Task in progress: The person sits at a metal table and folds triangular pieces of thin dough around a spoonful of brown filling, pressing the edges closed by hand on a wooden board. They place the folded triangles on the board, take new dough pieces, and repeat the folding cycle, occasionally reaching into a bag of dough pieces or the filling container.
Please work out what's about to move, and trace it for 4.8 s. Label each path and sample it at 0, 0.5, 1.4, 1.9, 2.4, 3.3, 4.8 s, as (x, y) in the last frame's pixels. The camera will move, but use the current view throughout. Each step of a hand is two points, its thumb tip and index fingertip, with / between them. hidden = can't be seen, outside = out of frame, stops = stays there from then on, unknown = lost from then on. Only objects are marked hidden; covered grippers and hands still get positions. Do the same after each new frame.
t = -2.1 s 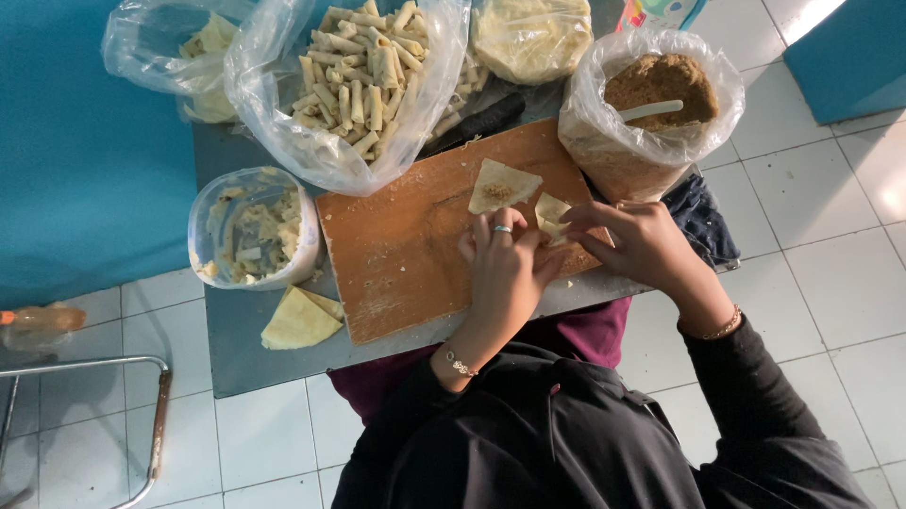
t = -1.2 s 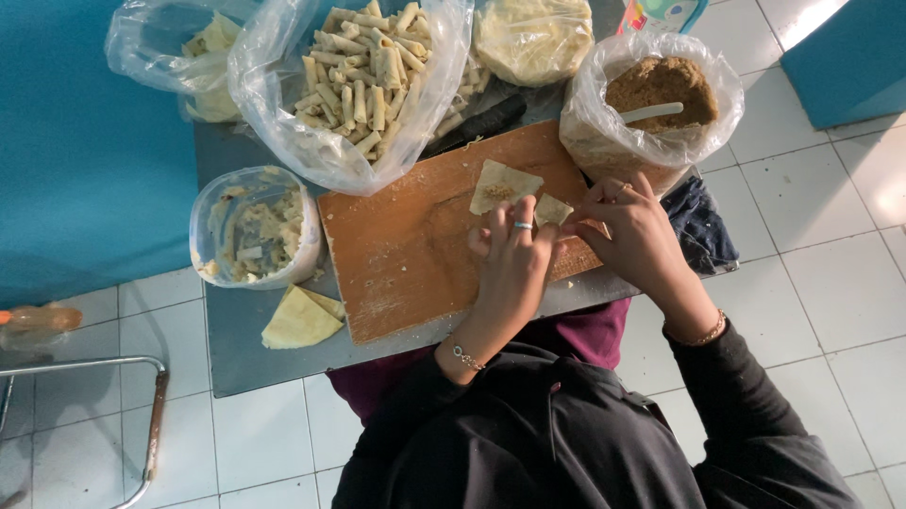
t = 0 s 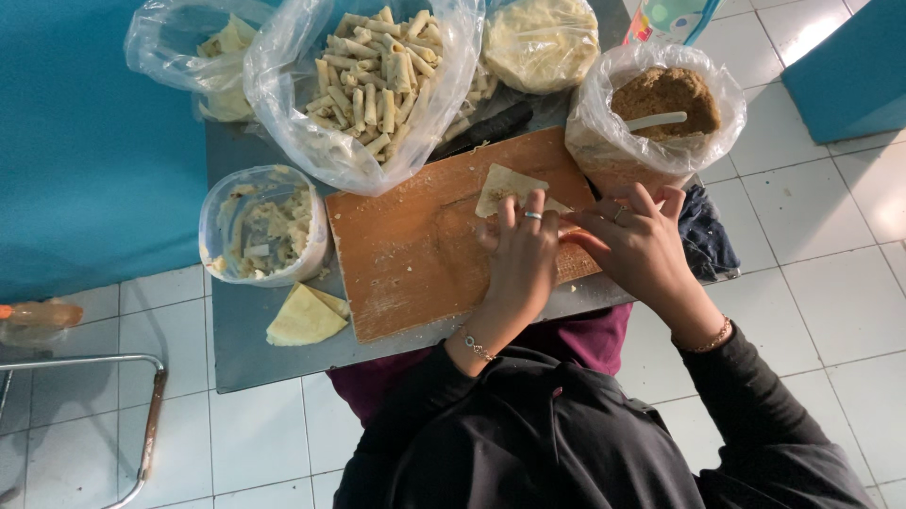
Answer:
left hand: (548, 242)/(554, 225) (543, 242)/(546, 228) (534, 230)/(534, 211) (521, 223)/(519, 201) (486, 216)/(484, 175) (449, 227)/(441, 215) (491, 190)/(491, 169)
right hand: (571, 241)/(571, 217) (579, 229)/(567, 214) (566, 221)/(552, 193) (564, 212)/(544, 171) (567, 221)/(549, 204) (431, 139)/(420, 129) (521, 188)/(530, 151)

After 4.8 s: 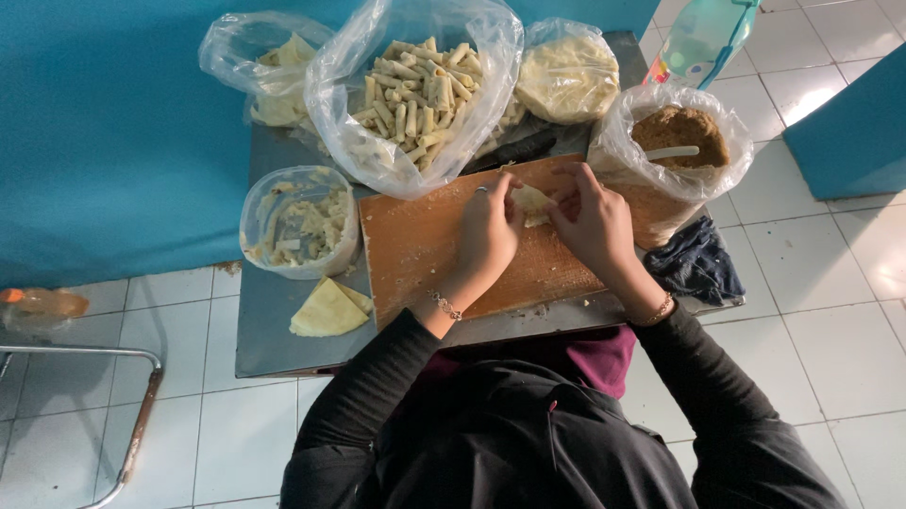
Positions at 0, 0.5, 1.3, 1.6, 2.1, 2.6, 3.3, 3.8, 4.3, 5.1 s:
filled dough wrapper roll: (531, 204) (536, 208) (524, 192) (521, 189) (523, 191) hidden hidden hidden (506, 174) (509, 192)
left hand: (518, 206)/(519, 186) (529, 211)/(536, 184) (525, 217)/(521, 214) (527, 208)/(522, 206) (514, 208)/(513, 196) (510, 198)/(509, 197) (500, 207)/(495, 207) (496, 205)/(495, 204) (434, 138)/(435, 128) (405, 150)/(398, 136)
right hand: (547, 206)/(558, 172) (543, 206)/(543, 163) (539, 212)/(534, 184) (540, 201)/(535, 198) (545, 210)/(533, 190) (535, 198)/(529, 197) (537, 194)/(523, 183) (529, 190)/(519, 183) (516, 180)/(517, 170) (517, 176)/(492, 197)

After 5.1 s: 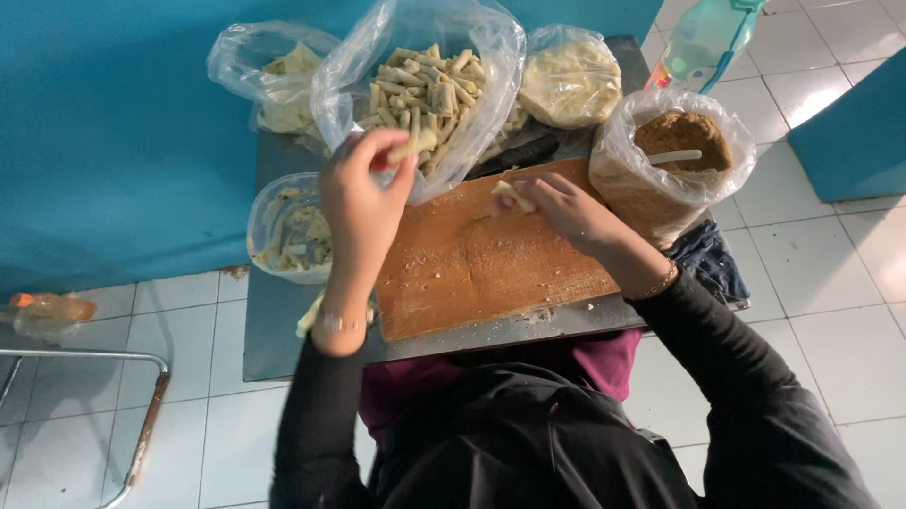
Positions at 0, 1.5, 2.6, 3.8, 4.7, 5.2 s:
filled dough wrapper roll: (411, 146) (323, 272) (365, 287) (391, 295) (407, 300) (407, 304)
filled dough wrapper roll: (514, 197) (341, 270) (385, 289) (400, 298) (422, 307) (423, 310)
left hand: (411, 155)/(403, 142) (328, 277)/(314, 265) (376, 293)/(354, 290) (404, 299)/(384, 298) (415, 306)/(399, 296) (419, 312)/(404, 297)
right hand: (521, 181)/(497, 202) (370, 222)/(341, 217) (427, 304)/(396, 293) (415, 301)/(424, 306) (468, 348)/(481, 299) (465, 348)/(478, 293)

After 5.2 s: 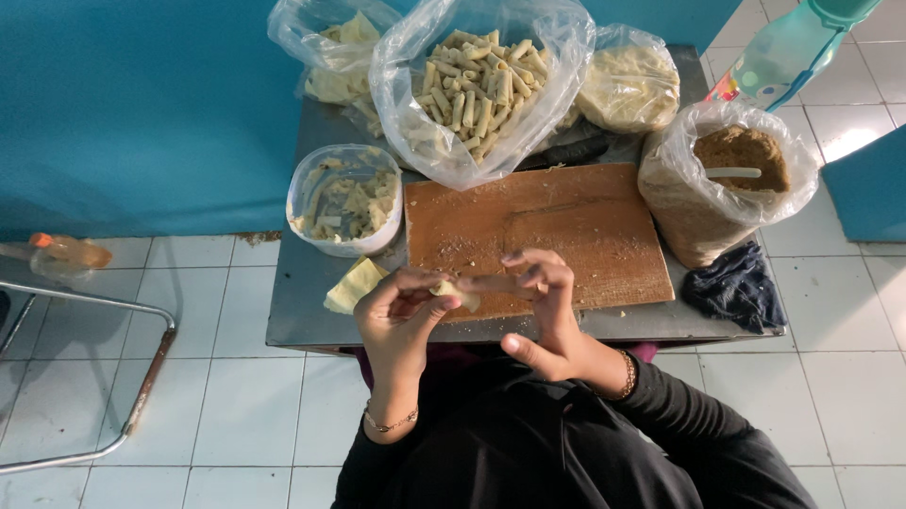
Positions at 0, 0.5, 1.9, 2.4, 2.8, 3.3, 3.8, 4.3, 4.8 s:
filled dough wrapper roll: (444, 288) (451, 294) (454, 293) (458, 299) (465, 305) (463, 303) (464, 301) (469, 301) (466, 247)
filled dough wrapper roll: (462, 297) (468, 298) (469, 309) (474, 313) (484, 316) (480, 312) (477, 307) (485, 313) (487, 252)
left hand: (456, 298)/(442, 282) (461, 302)/(447, 281) (453, 298)/(447, 285) (456, 307)/(449, 290) (475, 320)/(466, 293) (473, 318)/(462, 295) (475, 314)/(461, 299) (474, 311)/(460, 295) (465, 254)/(451, 241)
right hand: (503, 340)/(522, 286) (509, 327)/(533, 282) (507, 352)/(523, 329) (513, 355)/(539, 330) (519, 353)/(545, 321) (520, 368)/(534, 333) (509, 371)/(543, 354) (511, 376)/(537, 353) (555, 330)/(590, 298)

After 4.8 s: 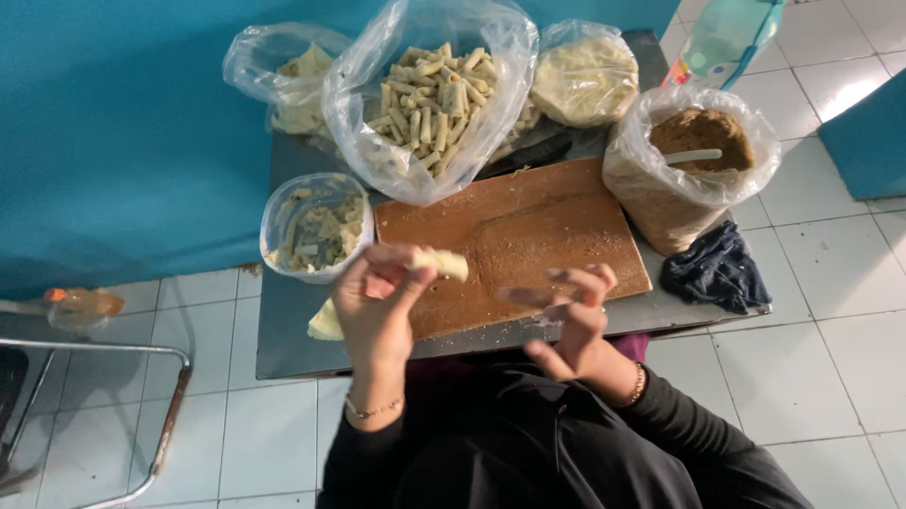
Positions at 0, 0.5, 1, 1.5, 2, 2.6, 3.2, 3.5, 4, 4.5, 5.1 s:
stack of triangular dough wrappers: (326, 322) (326, 322) (348, 316) (355, 314) (364, 338) (478, 307) (484, 310) (475, 311) (450, 296) (463, 297) (489, 303)
thin triangular dough wrapper: hidden hidden hidden hidden hidden hidden hidden (499, 308) (577, 251) (567, 277) (566, 285)
left hand: (429, 269)/(413, 257) (332, 257)/(320, 242) (337, 319)/(316, 311) (346, 317)/(330, 306) (358, 336)/(344, 329) (473, 317)/(472, 285) (491, 325)/(476, 316) (475, 315)/(461, 312) (432, 311)/(419, 304) (450, 304)/(439, 302) (487, 323)/(484, 316)
right hand: (527, 333)/(555, 299) (642, 245)/(662, 222) (619, 257)/(642, 240) (627, 258)/(648, 241) (572, 280)/(579, 276) (489, 335)/(497, 309) (509, 321)/(508, 311) (524, 298)/(521, 292) (621, 240)/(614, 238) (573, 298)/(573, 278) (500, 333)/(502, 308)

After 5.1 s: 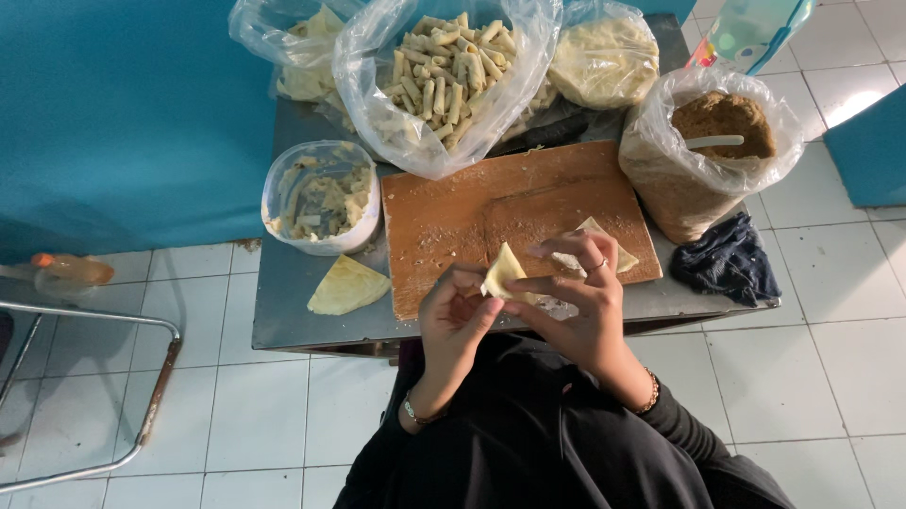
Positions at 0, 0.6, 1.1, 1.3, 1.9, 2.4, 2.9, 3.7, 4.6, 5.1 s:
stack of triangular dough wrappers: (503, 274) (496, 277) (462, 260) (469, 262) (510, 268) (510, 281) (492, 278) (388, 254) (478, 261) (476, 264)
thin triangular dough wrapper: hidden (525, 272) (613, 199) (522, 248) stops
thin triangular dough wrapper: hidden hidden hidden hidden hidden hidden (527, 266) (446, 259) stops
left hand: (495, 299)/(492, 292) (494, 293)/(476, 296) (446, 277)/(431, 284) (455, 280)/(445, 275) (503, 300)/(502, 291) (507, 298)/(499, 290) (481, 289)/(459, 284) (369, 270)/(345, 271) (473, 296)/(442, 279) (469, 293)/(445, 275)
right hand: (508, 309)/(513, 282) (538, 270)/(542, 268) (597, 218)/(602, 219) (522, 271)/(526, 260) (512, 298)/(518, 280) (524, 281)/(526, 272) (551, 257)/(537, 249) (451, 273)/(449, 263) (478, 282)/(483, 270) (488, 284)/(487, 270)

